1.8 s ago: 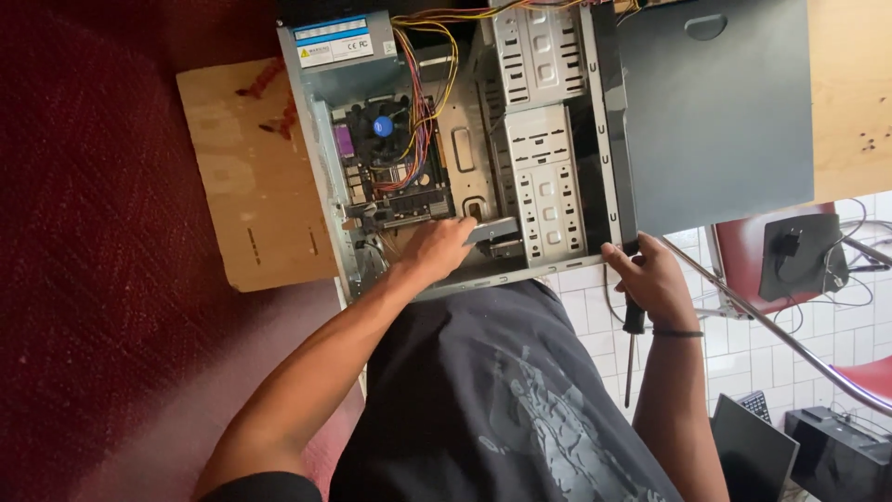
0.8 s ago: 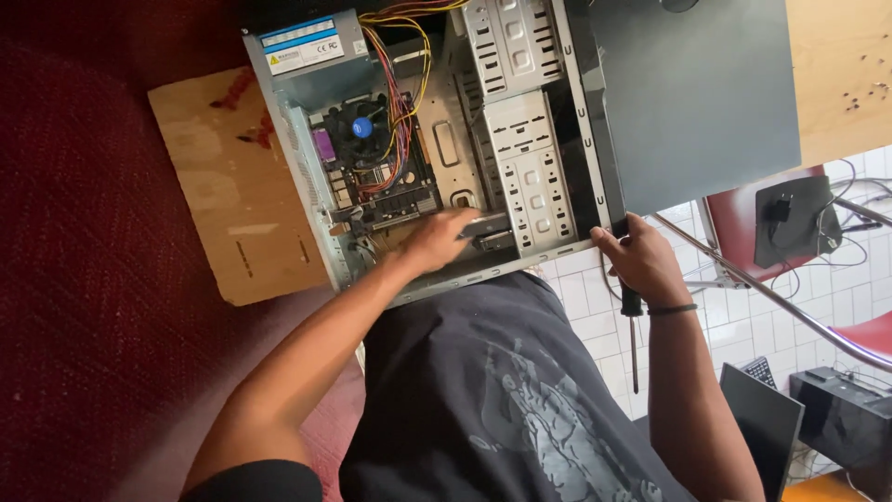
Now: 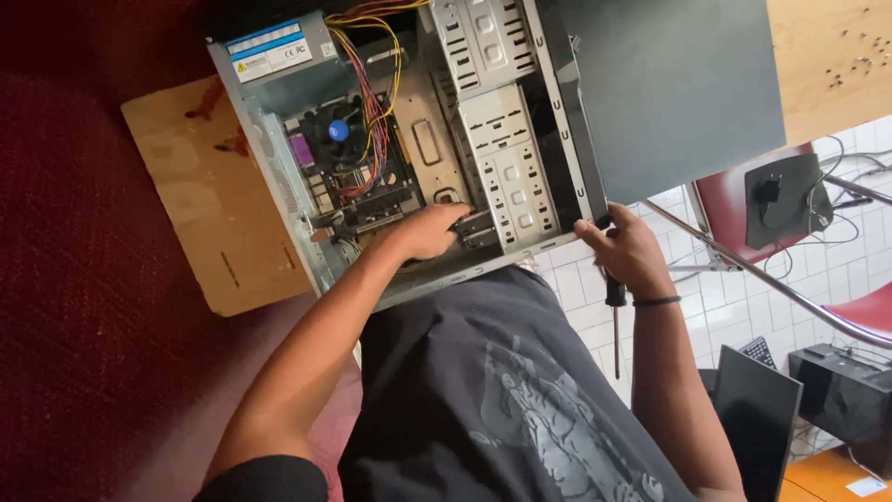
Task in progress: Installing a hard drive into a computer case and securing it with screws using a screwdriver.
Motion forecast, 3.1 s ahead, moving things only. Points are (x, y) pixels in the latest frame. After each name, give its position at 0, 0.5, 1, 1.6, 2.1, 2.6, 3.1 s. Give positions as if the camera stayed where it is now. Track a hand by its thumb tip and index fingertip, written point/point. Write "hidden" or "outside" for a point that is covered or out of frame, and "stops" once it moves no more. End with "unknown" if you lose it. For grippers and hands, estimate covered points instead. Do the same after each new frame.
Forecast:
black and red screwdriver: (615, 296) (615, 294) (617, 293) (617, 292) (617, 292) (612, 321) (596, 364)
left hand: (454, 230)/(468, 210) (479, 228)/(468, 208) (483, 233)/(472, 213) (479, 233)/(475, 212) (467, 214)/(452, 194) (457, 210)/(445, 200) (475, 191)/(461, 188)
right hand: (574, 223)/(598, 216) (576, 224)/(600, 211) (575, 221)/(604, 208) (576, 223)/(603, 207) (576, 223)/(599, 209) (598, 297)/(595, 269) (582, 312)/(583, 318)

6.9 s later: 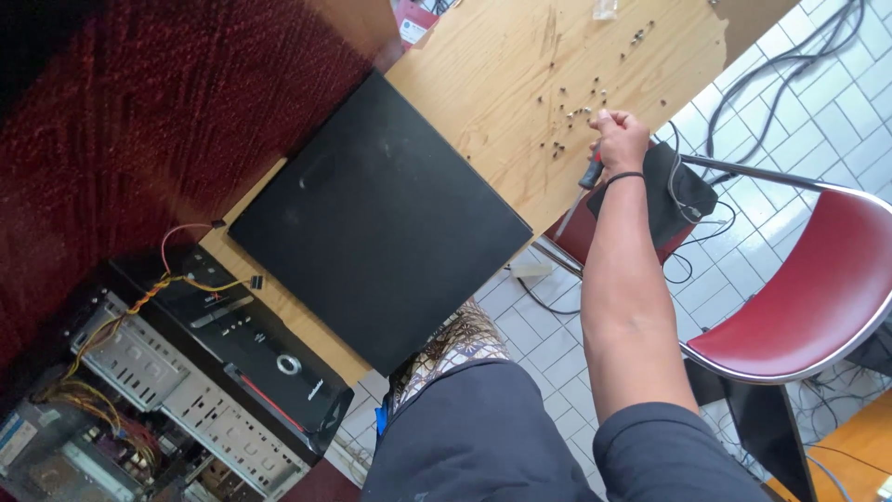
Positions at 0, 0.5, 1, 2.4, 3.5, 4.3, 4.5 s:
black and red screwdriver: (588, 179) hidden hidden outside outside outside outside
small metal screw: (592, 116) hidden hidden hidden outside outside outside
right hand: (603, 109)/(601, 112) (544, 98)/(540, 97) (471, 219)/(465, 219) outside outside outside outside

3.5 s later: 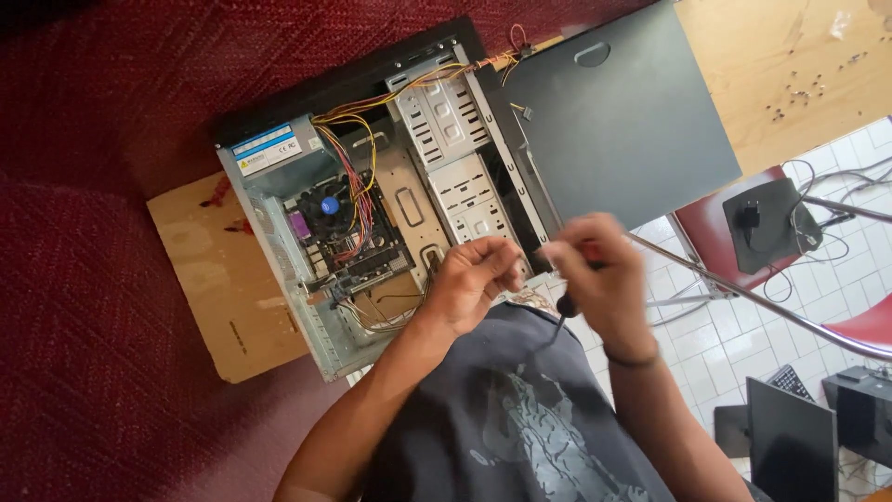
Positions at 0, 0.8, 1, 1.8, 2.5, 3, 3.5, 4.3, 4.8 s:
black and red screwdriver: (569, 303) (673, 250) (673, 241) (693, 237) (594, 228) (612, 233) (616, 241) (588, 244) (592, 246)
small metal screw: (523, 258) (532, 229) (534, 226) (548, 207) (478, 201) (488, 201) (523, 243) (516, 250) (520, 250)
left hand: (510, 250)/(516, 253) (517, 225)/(520, 232) (520, 224)/(524, 227) (531, 209)/(540, 212) (472, 202)/(485, 202) (446, 218)/(460, 211) (457, 276)/(437, 266) (468, 282)/(454, 266) (466, 282)/(452, 263)
right hand: (548, 248)/(563, 244) (802, 232)/(818, 272) (805, 218)/(814, 257) (819, 237)/(823, 266) (641, 252)/(671, 238) (667, 250)/(694, 235) (643, 245)/(667, 231) (604, 246)/(621, 229) (608, 249)/(629, 230)

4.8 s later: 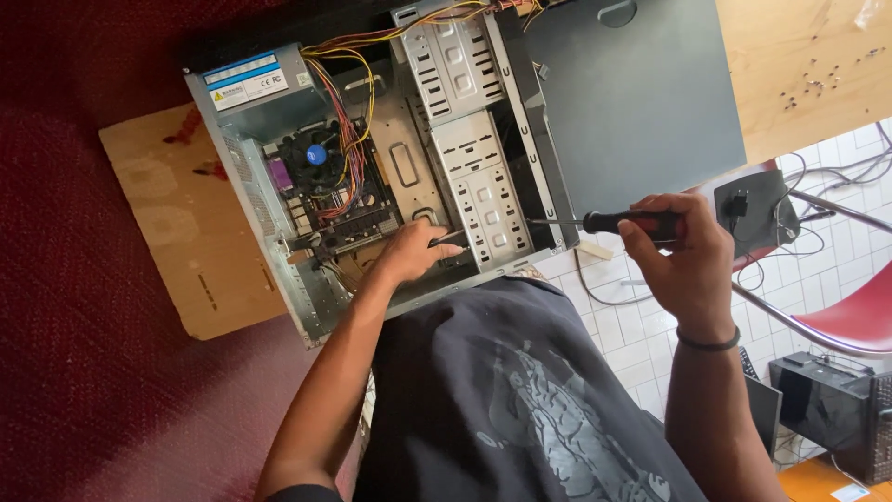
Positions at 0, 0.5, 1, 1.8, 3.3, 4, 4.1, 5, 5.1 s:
black and red screwdriver: (608, 223) (604, 223) (617, 211) (646, 209) (624, 210) (593, 215) (591, 214) (581, 215) (575, 220)
small metal screw: (528, 220) (527, 219) (533, 202) (556, 198) (538, 202) (521, 215) stops
right hand: (624, 227)/(650, 210) (618, 226)/(643, 209) (641, 217)/(669, 202) (671, 212)/(704, 201) (646, 216)/(679, 197) (606, 219)/(626, 202) (605, 219)/(624, 201) (590, 223)/(608, 203) (586, 229)/(600, 207)

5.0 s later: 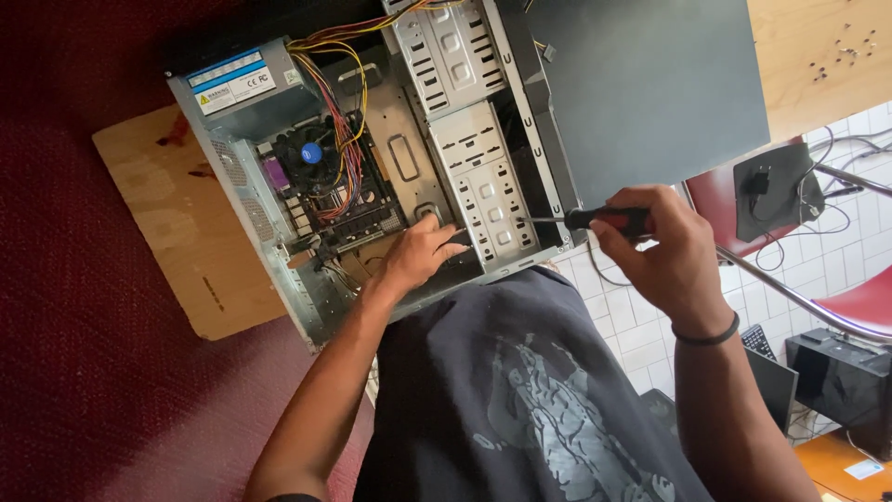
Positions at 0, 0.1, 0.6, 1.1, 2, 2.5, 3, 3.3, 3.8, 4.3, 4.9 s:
black and red screwdriver: (588, 219) (582, 224) (578, 227) (566, 233) (561, 233) (549, 233) (552, 232) (557, 238) (554, 239) (558, 243) (576, 216)
right hand: (599, 227)/(618, 206) (594, 233)/(609, 210) (590, 239)/(607, 215) (577, 250)/(582, 221) (550, 260)/(571, 223) (535, 257)/(554, 222) (554, 255)/(574, 223) (556, 259)/(580, 230) (548, 258)/(558, 227) (568, 269)/(581, 225) (581, 236)/(596, 194)

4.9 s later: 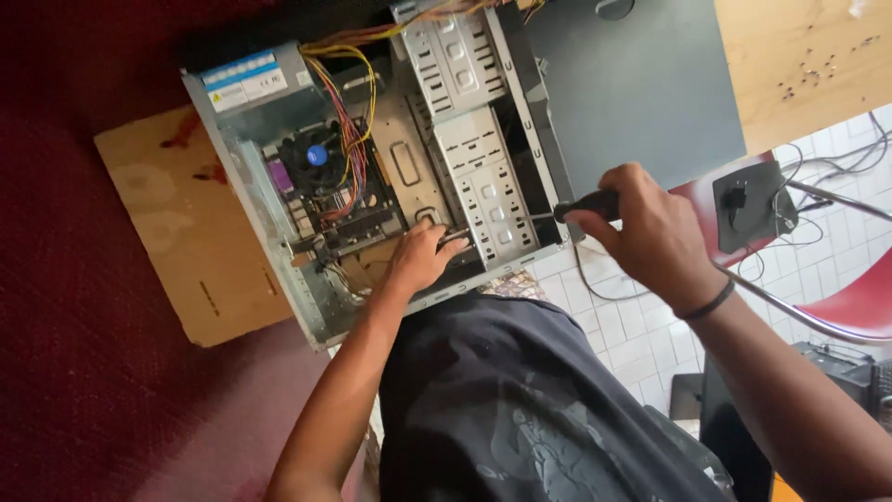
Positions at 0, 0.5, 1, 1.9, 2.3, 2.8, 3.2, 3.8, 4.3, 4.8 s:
black and red screwdriver: (577, 209) (566, 221) (568, 226) (563, 230) (560, 240) (565, 243) (564, 233) (560, 237) (565, 237) (573, 248)
left hand: (465, 238)/(445, 237) (464, 239)/(444, 238) (463, 238)/(443, 234) (466, 237)/(446, 248) (471, 251)/(447, 239) (468, 256)/(447, 230) (465, 263)/(447, 242) (462, 268)/(441, 260) (462, 264)/(443, 238) (516, 178)/(527, 180)
right hand: (582, 229)/(596, 188) (565, 243)/(579, 204) (563, 245)/(579, 208) (561, 253)/(577, 210) (558, 260)/(561, 227) (574, 269)/(586, 238) (597, 243)/(579, 236) (568, 246)/(568, 249) (566, 238)/(571, 232) (565, 257)/(565, 252)

